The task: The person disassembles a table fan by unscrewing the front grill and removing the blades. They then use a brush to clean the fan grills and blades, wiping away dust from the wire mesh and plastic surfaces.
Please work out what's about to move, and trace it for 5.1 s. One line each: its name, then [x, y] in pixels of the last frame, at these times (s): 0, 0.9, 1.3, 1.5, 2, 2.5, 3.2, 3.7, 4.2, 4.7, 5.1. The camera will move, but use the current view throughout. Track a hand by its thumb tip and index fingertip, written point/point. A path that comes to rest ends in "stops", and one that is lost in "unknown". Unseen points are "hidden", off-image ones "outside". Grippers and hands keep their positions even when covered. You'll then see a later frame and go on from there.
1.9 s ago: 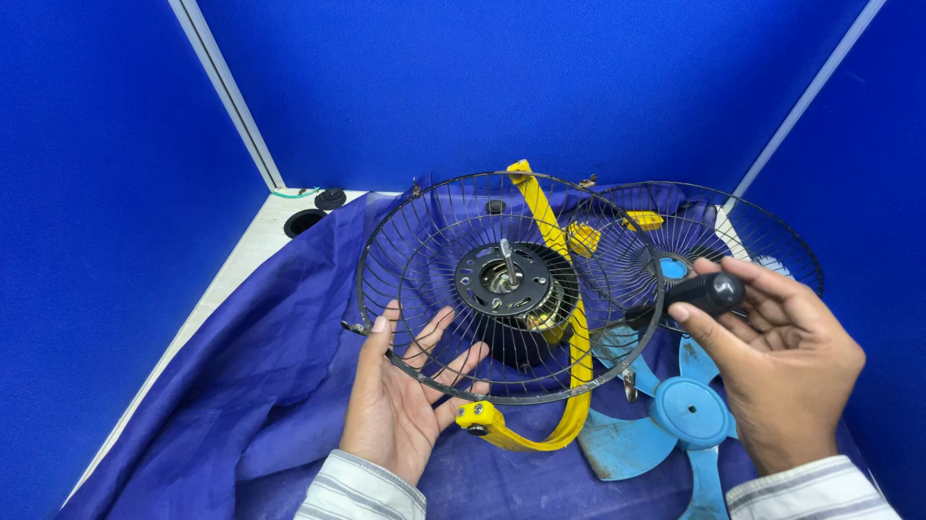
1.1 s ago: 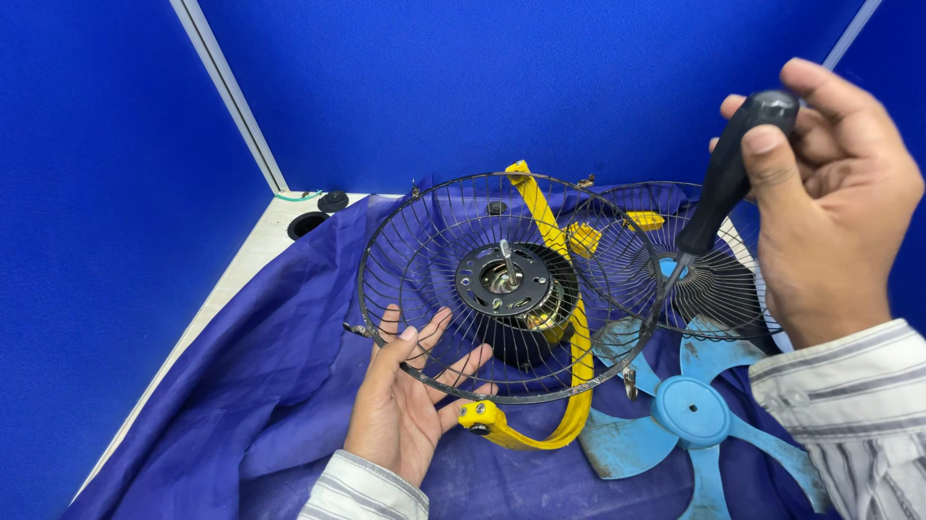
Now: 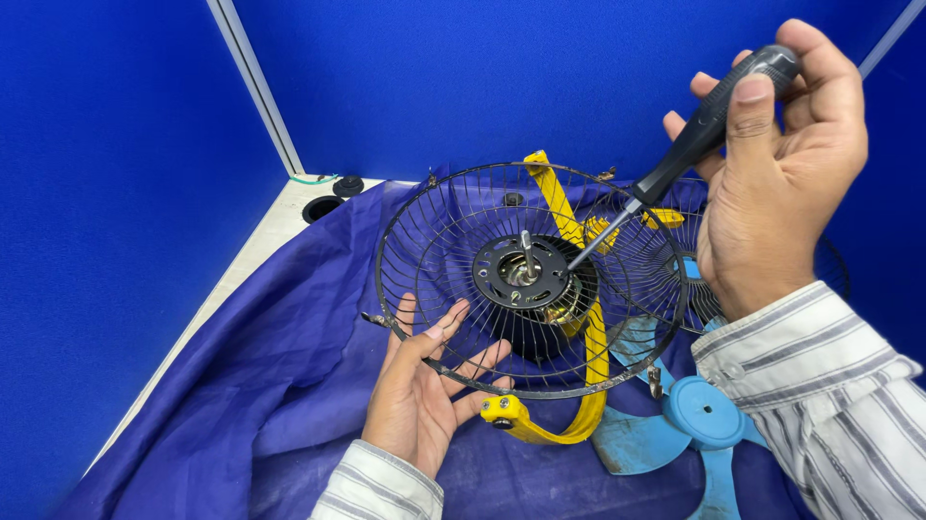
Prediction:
black-handled screwdriver: [677, 159] [643, 153] [619, 148] [619, 149] [624, 156] [624, 154] [593, 148] [592, 151] [575, 155] stops
right hand: [751, 71]/[783, 36] [650, 83]/[708, 18] [621, 95]/[656, 9] [613, 97]/[667, 35] [631, 89]/[666, 19] [629, 86]/[661, 12] [575, 107]/[582, 23] [545, 111]/[574, 40] [562, 115]/[545, 20] [561, 97]/[563, 7] [552, 94]/[567, 10]

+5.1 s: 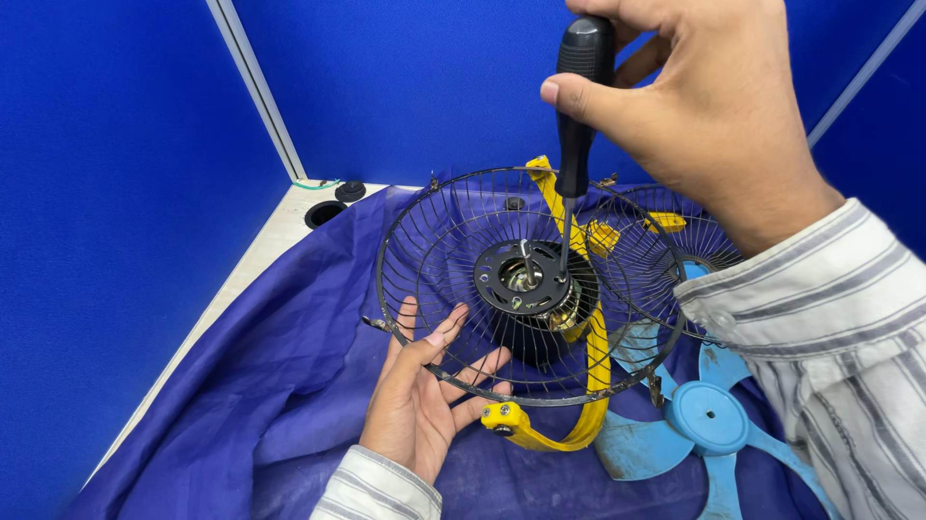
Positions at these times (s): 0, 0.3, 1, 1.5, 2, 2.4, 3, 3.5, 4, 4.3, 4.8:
black-handled screwdriver: [576, 147] [572, 149] [585, 150] [596, 151] [588, 145] [591, 147] [591, 150] [606, 141] [620, 139] [609, 145] [578, 155]
right hand: [550, 92]/[563, 7] [559, 93]/[555, 22] [555, 104]/[571, 41] [574, 106]/[557, 64] [570, 87]/[593, 22] [553, 89]/[592, 5] [564, 94]/[595, 7] [589, 75]/[626, 7] [639, 63]/[672, 12] [602, 67]/outside [537, 90]/[571, 15]

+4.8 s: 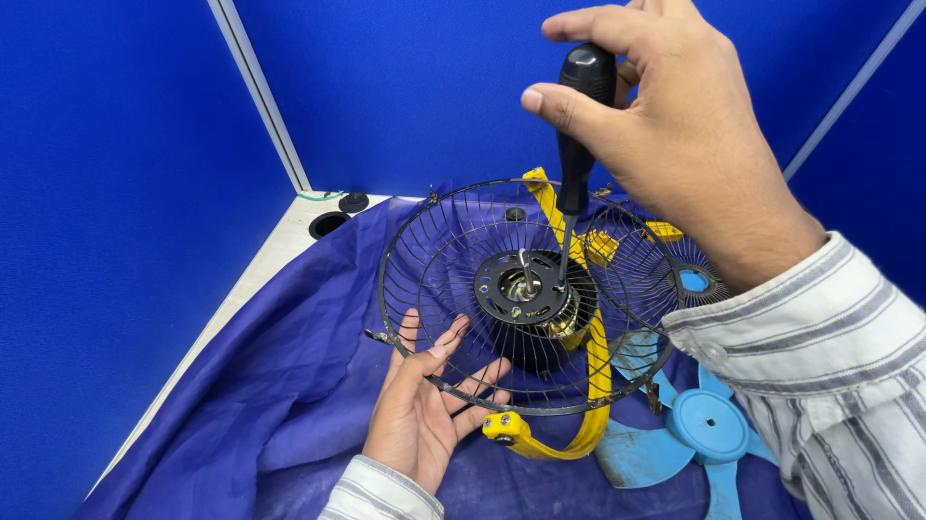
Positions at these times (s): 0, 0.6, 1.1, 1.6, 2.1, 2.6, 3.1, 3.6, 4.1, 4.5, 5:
black-handled screwdriver: [576, 163] [576, 155] [611, 152] [618, 153] [622, 153] [630, 153] [617, 148] [624, 156] [776, 212] [724, 316] [727, 350]
right hand: [534, 101]/[564, 30] [576, 105]/[572, 19] [616, 90]/[615, 21] [582, 111]/[624, 21] [619, 114]/[653, 25] [624, 105]/[634, 24] [630, 94]/outside [644, 93]/[621, 46] [839, 199]/[897, 200] [735, 331]/[759, 321] [650, 251]/[652, 231]

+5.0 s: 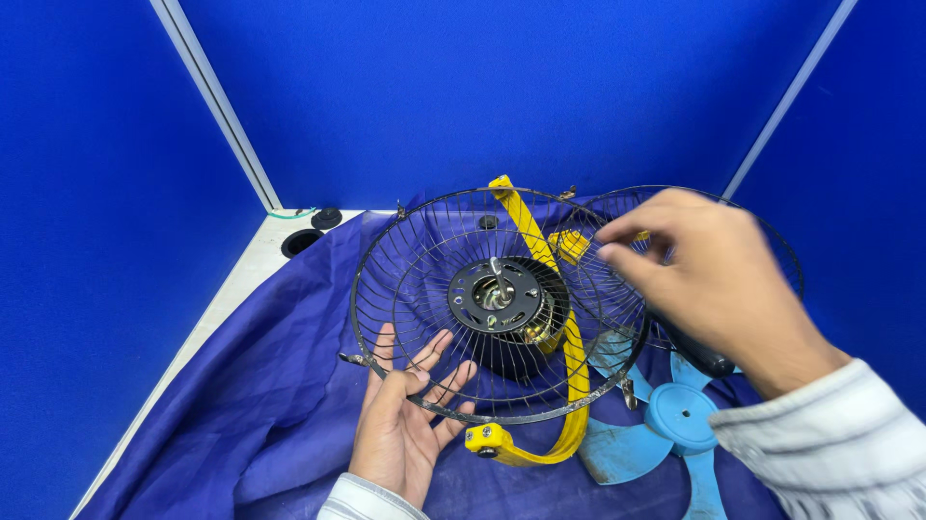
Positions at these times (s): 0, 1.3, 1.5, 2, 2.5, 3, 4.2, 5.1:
right hand: [615, 257]/[616, 238] [528, 288]/[533, 283] [535, 292]/[510, 288] [535, 295]/[515, 275] [536, 294]/[517, 283] [533, 301]/[514, 282] [548, 267]/[553, 247] [531, 294]/[538, 288]

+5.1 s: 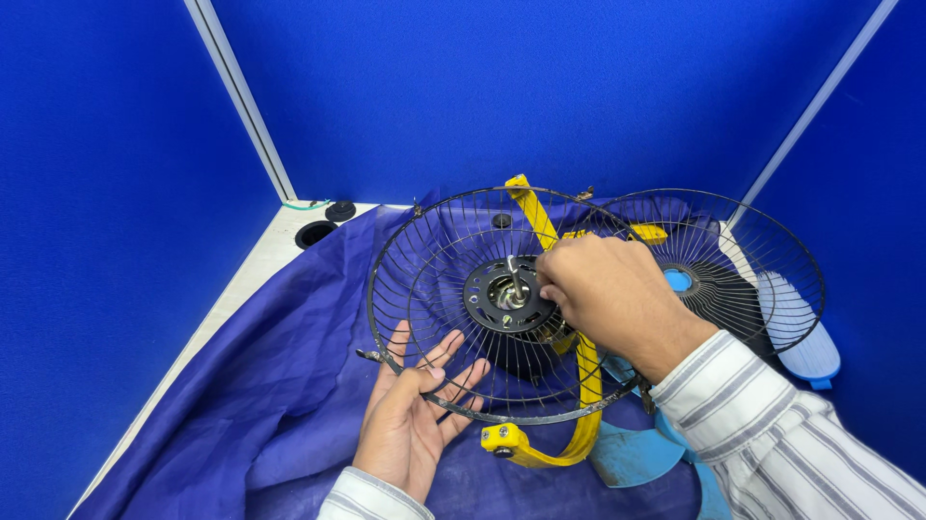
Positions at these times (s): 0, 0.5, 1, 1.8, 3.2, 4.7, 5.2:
small metal screw: [546, 289] hidden hidden hidden [543, 291] [758, 398] [761, 453]
right hand: [548, 292]/[555, 287] [558, 296]/[551, 290] [542, 294]/[566, 283] [540, 294]/[552, 286] [543, 296]/[549, 291] [769, 415]/[765, 402] [779, 469]/[776, 461]

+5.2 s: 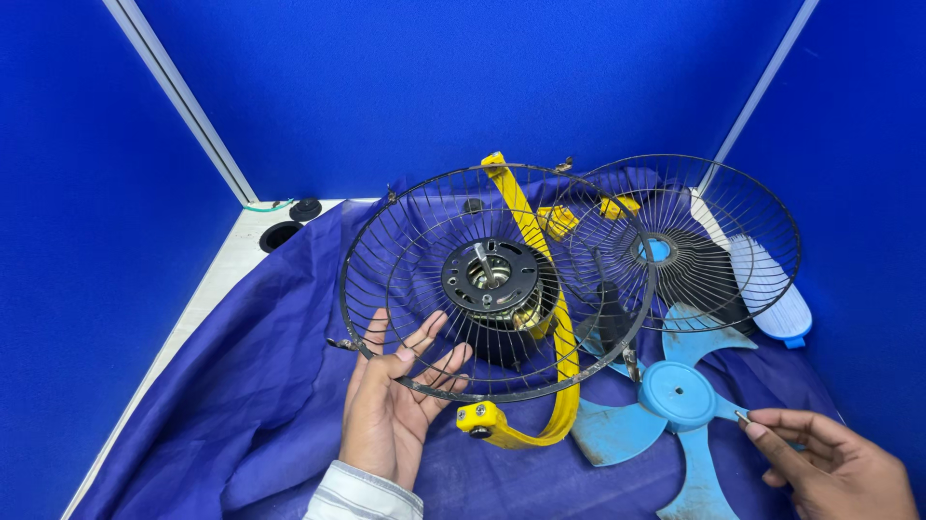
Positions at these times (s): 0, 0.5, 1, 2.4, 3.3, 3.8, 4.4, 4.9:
black wire fan grill with yellow bracket: [492, 277] [487, 282] [490, 283] [507, 275] [518, 269] [492, 235] [502, 263] [513, 293]
small metal screw: [742, 417] [721, 390] [735, 386] [767, 391] [756, 388] [753, 395] [751, 389] hidden
left hand: [399, 351]/[387, 301] [399, 345]/[380, 303] [405, 345]/[379, 305] [430, 330]/[412, 283] [440, 325]/[426, 269] [378, 320]/[368, 258] [399, 337]/[386, 275] [407, 369]/[382, 303]
right hand: [759, 431]/[756, 423] [729, 412]/[736, 402] [738, 408]/[751, 403] [769, 403]/[783, 405] [760, 403]/[775, 410] [759, 408]/[776, 413] [757, 404]/[775, 407] [782, 219]/[662, 227]

